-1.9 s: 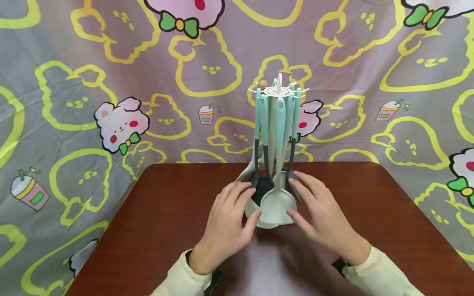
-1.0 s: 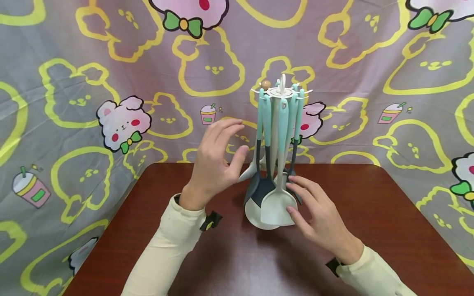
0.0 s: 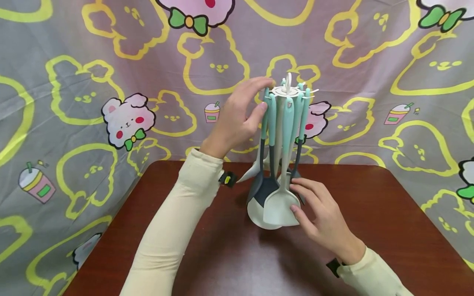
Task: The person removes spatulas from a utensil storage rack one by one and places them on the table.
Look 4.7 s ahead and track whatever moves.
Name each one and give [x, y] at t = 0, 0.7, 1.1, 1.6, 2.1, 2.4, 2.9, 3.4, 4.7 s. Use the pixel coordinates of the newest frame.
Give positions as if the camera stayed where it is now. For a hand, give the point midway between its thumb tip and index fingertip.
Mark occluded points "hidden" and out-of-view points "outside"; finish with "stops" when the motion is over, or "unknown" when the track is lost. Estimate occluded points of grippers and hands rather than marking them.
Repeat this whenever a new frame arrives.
right hand: [291, 196] [291, 197] [290, 195] [291, 192] [293, 182] [292, 177] [287, 171] [281, 168] [280, 169]

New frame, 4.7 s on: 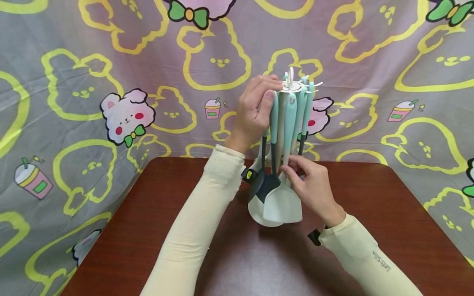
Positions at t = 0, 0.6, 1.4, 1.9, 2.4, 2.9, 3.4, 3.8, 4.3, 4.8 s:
white spatula with mint handle: [286, 164] [286, 164] [287, 163] [286, 164] [288, 165] [292, 167] [303, 167] [309, 169] [316, 168] [327, 165]
right hand: [282, 167] [282, 167] [283, 167] [282, 168] [284, 169] [289, 170] [296, 171] [303, 174] [311, 174] [322, 170]

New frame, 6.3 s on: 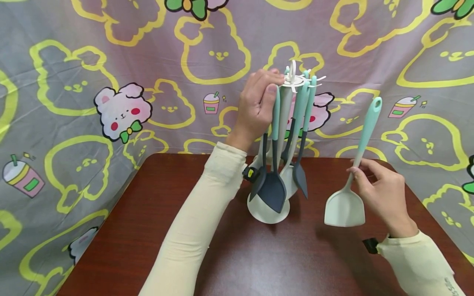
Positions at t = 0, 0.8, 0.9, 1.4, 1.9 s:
white spatula with mint handle: [356, 165] [364, 168] [365, 169] [370, 172] [373, 174]
right hand: [351, 167] [360, 170] [361, 170] [367, 172] [372, 172]

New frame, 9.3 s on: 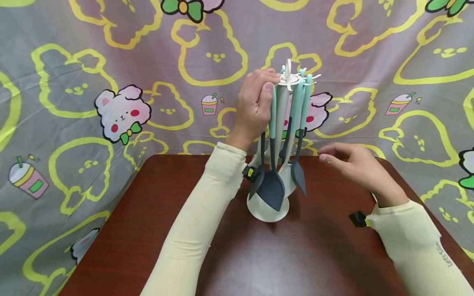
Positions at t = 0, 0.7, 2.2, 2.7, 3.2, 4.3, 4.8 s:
white spatula with mint handle: [291, 141] [291, 141] [291, 142] [299, 145] [300, 148] [298, 150] [296, 154]
right hand: [319, 156] [305, 144] [289, 140] [296, 141] [298, 144] [293, 148] [292, 150]

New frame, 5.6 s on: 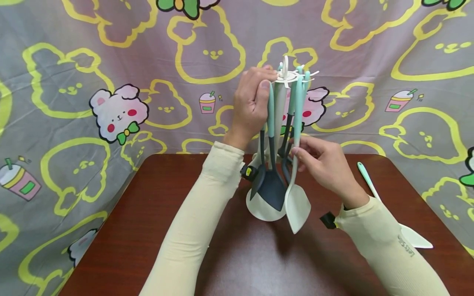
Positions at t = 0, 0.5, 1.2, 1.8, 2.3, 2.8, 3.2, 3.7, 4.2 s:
white spatula with mint handle: [295, 155] [298, 153] [299, 153] [300, 153] [300, 153] [302, 152] [305, 151] [310, 150] [326, 148]
right hand: [292, 149] [293, 148] [293, 146] [295, 146] [295, 145] [298, 144] [301, 145] [306, 145] [322, 142]

